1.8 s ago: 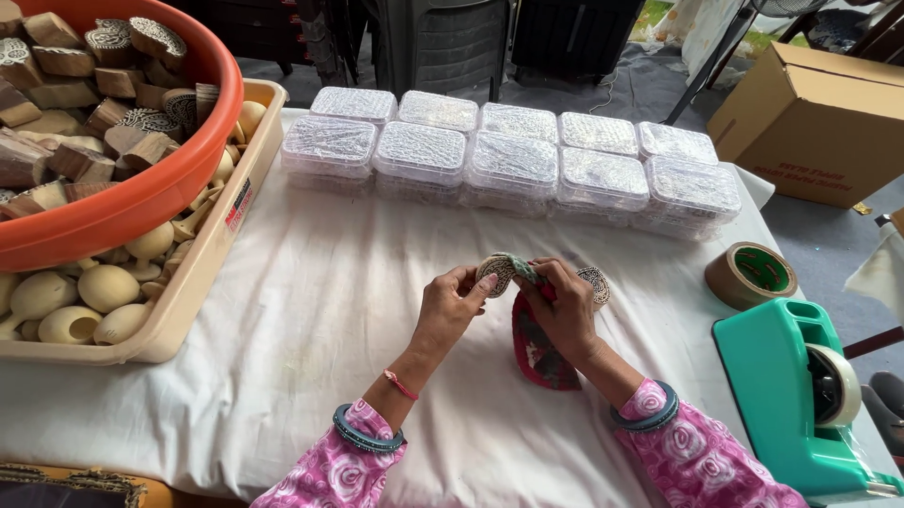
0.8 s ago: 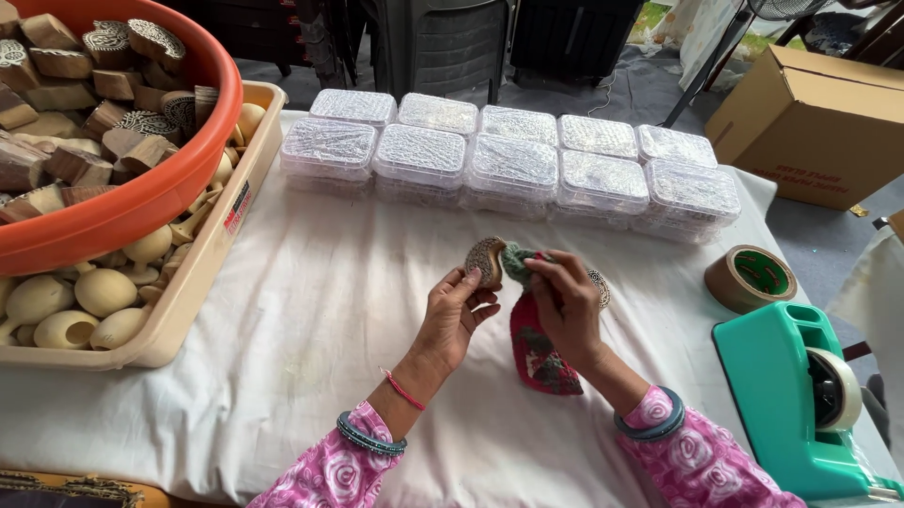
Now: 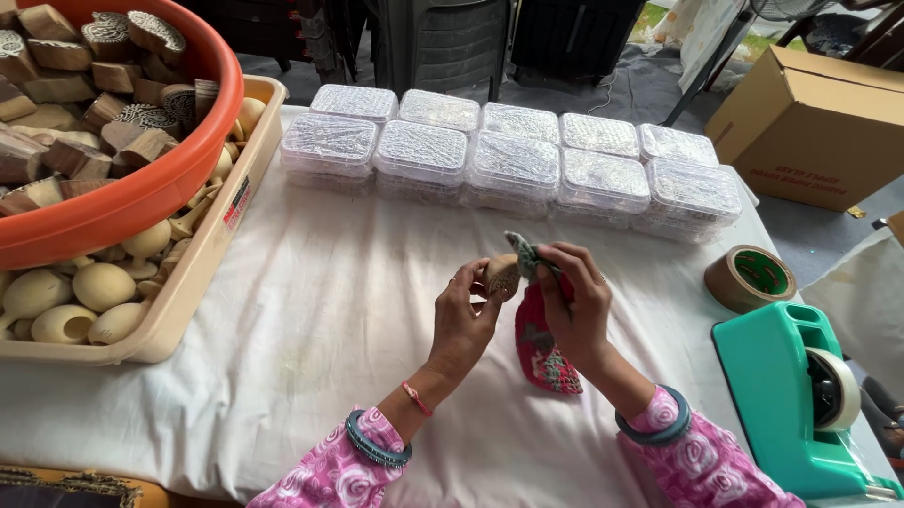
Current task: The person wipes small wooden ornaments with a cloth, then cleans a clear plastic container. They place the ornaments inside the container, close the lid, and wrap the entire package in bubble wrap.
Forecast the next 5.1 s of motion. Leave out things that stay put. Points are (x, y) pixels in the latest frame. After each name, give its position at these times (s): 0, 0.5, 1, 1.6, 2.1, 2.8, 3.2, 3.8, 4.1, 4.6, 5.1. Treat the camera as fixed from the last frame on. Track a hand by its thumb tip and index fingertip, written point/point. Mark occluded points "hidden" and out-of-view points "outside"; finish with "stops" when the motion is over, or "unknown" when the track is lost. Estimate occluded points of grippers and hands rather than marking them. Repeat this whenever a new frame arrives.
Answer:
carved paisley wooden block: (501, 275) (502, 281) (503, 275) (496, 290) (480, 289) (489, 300) (479, 283) (495, 276) (497, 276) (490, 261) (497, 265)
red and green floral cloth: (541, 336) (541, 339) (544, 339) (519, 345) (509, 343) (517, 349) (515, 342) (511, 325) (515, 328) (544, 329) (534, 333)
left hand: (505, 291)/(490, 260) (507, 291)/(497, 280) (499, 284)/(498, 275) (503, 285)/(502, 292) (460, 256)/(491, 292) (472, 263)/(490, 302) (467, 262)/(490, 271) (486, 269)/(501, 260) (489, 275)/(506, 261) (480, 267)/(472, 270) (501, 287)/(493, 279)
right hand: (546, 271)/(543, 255) (531, 288)/(519, 260) (546, 270)/(537, 252) (514, 298)/(512, 269) (515, 315)/(492, 283) (520, 300)/(502, 275) (521, 300)/(514, 275) (493, 323)/(505, 280) (495, 329)/(510, 286) (541, 271)/(544, 259) (526, 290)/(516, 261)

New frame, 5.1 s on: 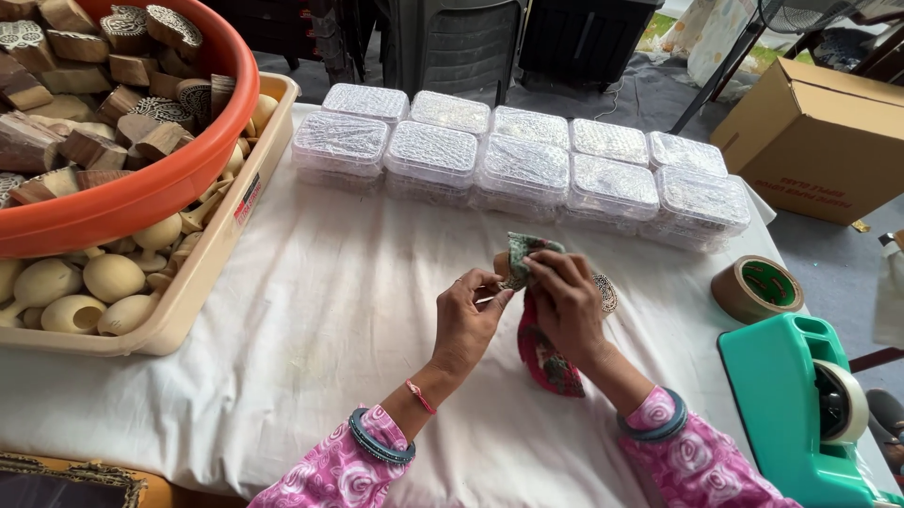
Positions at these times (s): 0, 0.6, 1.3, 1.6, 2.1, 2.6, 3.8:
carved paisley wooden block: (506, 267) (494, 253) (521, 282) (523, 285) (529, 283) (505, 257) (597, 278)
red and green floral cloth: (541, 336) (551, 347) (538, 286) (544, 283) (556, 286) (557, 347) (581, 422)
left hand: (510, 288)/(501, 280) (490, 273)/(483, 265) (526, 302)/(520, 298) (520, 303)/(514, 298) (519, 301)/(515, 293) (487, 272)/(490, 267) (541, 401)/(557, 357)
right hand: (534, 293)/(525, 263) (555, 302)/(540, 296) (534, 286)/(536, 259) (531, 299)/(534, 267) (550, 281)/(548, 256) (564, 365)/(549, 321) (584, 293)/(611, 288)

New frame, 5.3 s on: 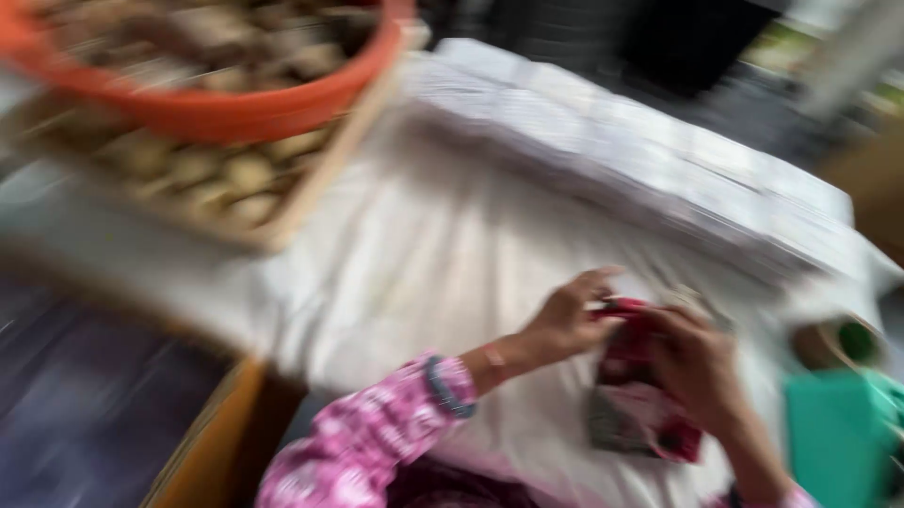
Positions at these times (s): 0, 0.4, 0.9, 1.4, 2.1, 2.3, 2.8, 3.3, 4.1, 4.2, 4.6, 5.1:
red and green floral cloth: (638, 381) (568, 286) (567, 273) (568, 275) (598, 327) (628, 353) (676, 331) stops
clear plastic container with hinged lid: hidden outside outside outside (289, 151) (546, 225) (608, 254) (608, 266) (618, 261) (608, 255) (615, 250) (569, 211)
left hand: (618, 320)/(620, 268) (451, 229)/(448, 195) outside outside (232, 128)/(197, 103) (514, 187)/(514, 181) (578, 215)/(576, 220) (557, 211)/(565, 206) (605, 298)/(574, 180) (604, 274)/(557, 177) (582, 240)/(572, 187) (537, 191)/(543, 185)
right hand: (655, 342)/(642, 311) (582, 297)/(587, 270) (585, 284)/(587, 258) (587, 290)/(588, 258) (591, 304)/(589, 282) (603, 340)/(591, 315) (636, 297)/(672, 241) (623, 296)/(650, 273) (646, 285)/(633, 273) (648, 287)/(623, 278) (614, 299)/(648, 261) (601, 305)/(638, 254)

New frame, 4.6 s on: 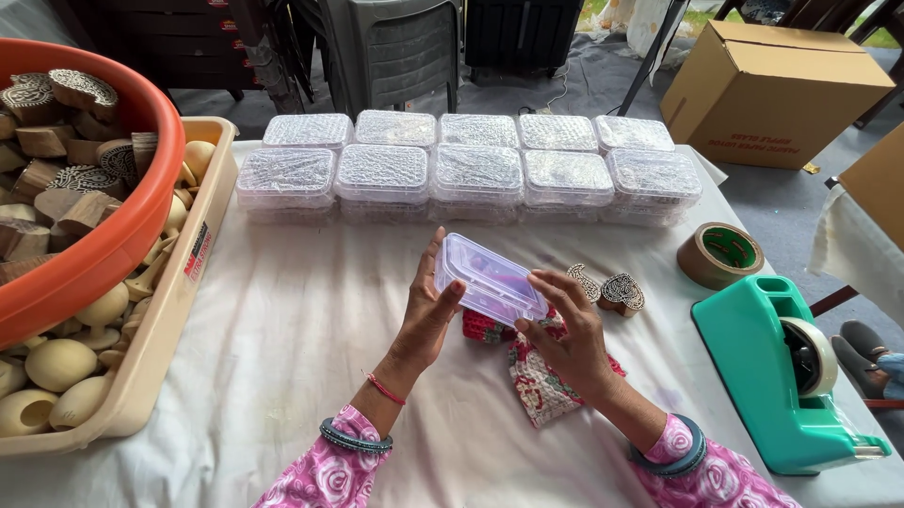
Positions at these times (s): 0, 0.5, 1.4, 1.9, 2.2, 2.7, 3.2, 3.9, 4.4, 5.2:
red and green floral cloth: (537, 364) (537, 364) (520, 350) (467, 352) (462, 356) (467, 351) (393, 299) (415, 283) (470, 282) (471, 277)
clear plastic container with hinged lid: (493, 281) (442, 258) (403, 267) (398, 268) (399, 270) (402, 269) (432, 288) (462, 285) (470, 307) (462, 293)
left hand: (460, 284)/(441, 230) (408, 248)/(415, 238) (365, 253)/(367, 253) (362, 255)/(364, 252) (364, 255)/(365, 253) (368, 256)/(368, 253) (420, 275)/(426, 262) (429, 279)/(434, 265) (491, 352)/(445, 253) (459, 334)/(455, 260)
right hand: (517, 323)/(530, 276) (511, 330)/(521, 271) (527, 291)/(522, 280) (553, 325)/(539, 260) (522, 341)/(531, 293) (539, 278)/(539, 262) (450, 322)/(438, 294) (464, 303)/(459, 267) (489, 283)/(496, 248) (510, 290)/(498, 263)

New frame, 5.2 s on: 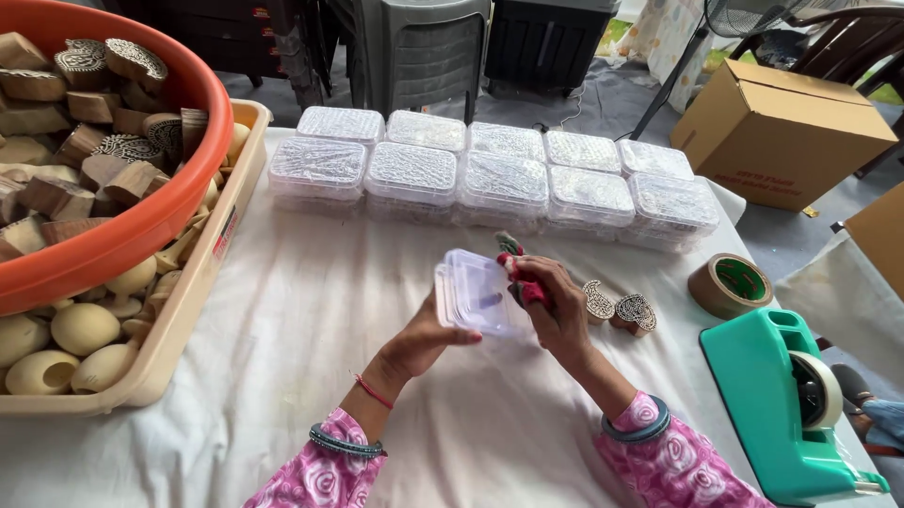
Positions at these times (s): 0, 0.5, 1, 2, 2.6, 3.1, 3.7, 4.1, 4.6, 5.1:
red and green floral cloth: (520, 274) (517, 264) (525, 271) (533, 287) (513, 283) (501, 314) (531, 292) (485, 298) (494, 283) (495, 284)
clear plastic container with hinged lid: (479, 295) (480, 300) (454, 274) (481, 317) (496, 359) (448, 283) (471, 289) (458, 269) (459, 273) (445, 259)
left hand: (477, 335)/(473, 263) (479, 349)/(473, 267) (447, 319)/(439, 254) (471, 298)/(483, 286) (504, 346)/(502, 311) (433, 271)/(431, 262) (445, 275)/(448, 265) (428, 277)/(424, 277) (430, 279)/(434, 278) (409, 280)/(416, 267)
right hand: (527, 296)/(518, 268) (511, 301)/(502, 269) (519, 303)/(509, 282) (535, 291)/(526, 260) (523, 303)/(502, 281) (501, 310)/(500, 278) (531, 280)/(533, 257) (492, 318)/(492, 282) (500, 301)/(500, 277) (511, 309)/(518, 281)

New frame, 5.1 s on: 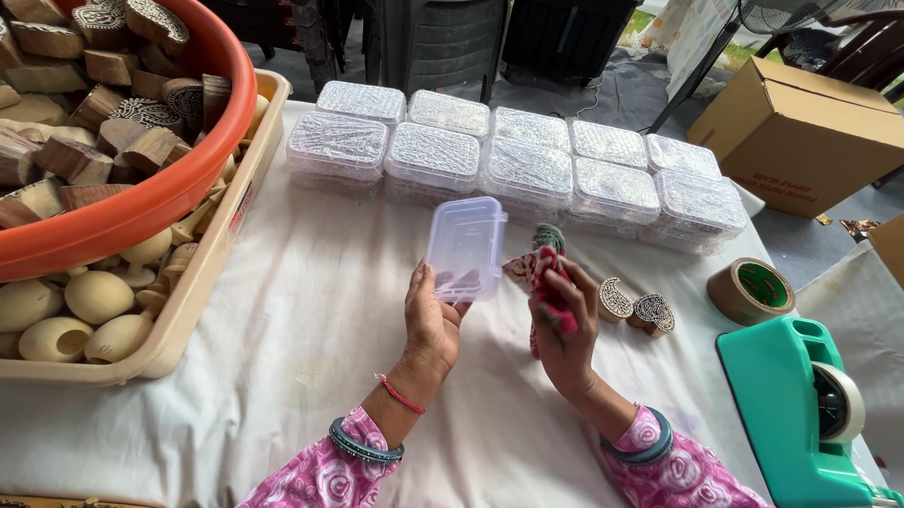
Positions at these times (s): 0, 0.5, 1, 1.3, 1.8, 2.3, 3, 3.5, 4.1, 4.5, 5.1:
red and green floral cloth: (545, 282) (505, 313) (565, 348) (565, 348) (565, 348) (565, 348) (565, 348) (555, 305) (513, 287) (504, 291) (507, 299)
clear plastic container with hinged lid: (466, 248) (461, 248) (500, 289) (505, 298) (512, 284) (526, 301) (451, 259) (471, 273) (519, 321) stops
left hand: (429, 267)/(436, 253) (436, 266)/(436, 249) (456, 265)/(469, 272) (448, 257)/(467, 259) (501, 324)/(464, 229) (500, 354)/(479, 239) (398, 234)/(420, 243) (424, 245)/(442, 255) (508, 311)/(498, 275) (503, 317)/(491, 286) (505, 318)/(491, 290)
right hand: (533, 305)/(544, 277) (506, 343)/(491, 325) (527, 321)/(529, 253) (520, 348)/(511, 271) (530, 328)/(520, 262) (568, 270)/(559, 263) (539, 328)/(541, 274) (568, 309)/(550, 271) (527, 310)/(512, 264) (520, 320)/(500, 286) (520, 319)/(506, 274)

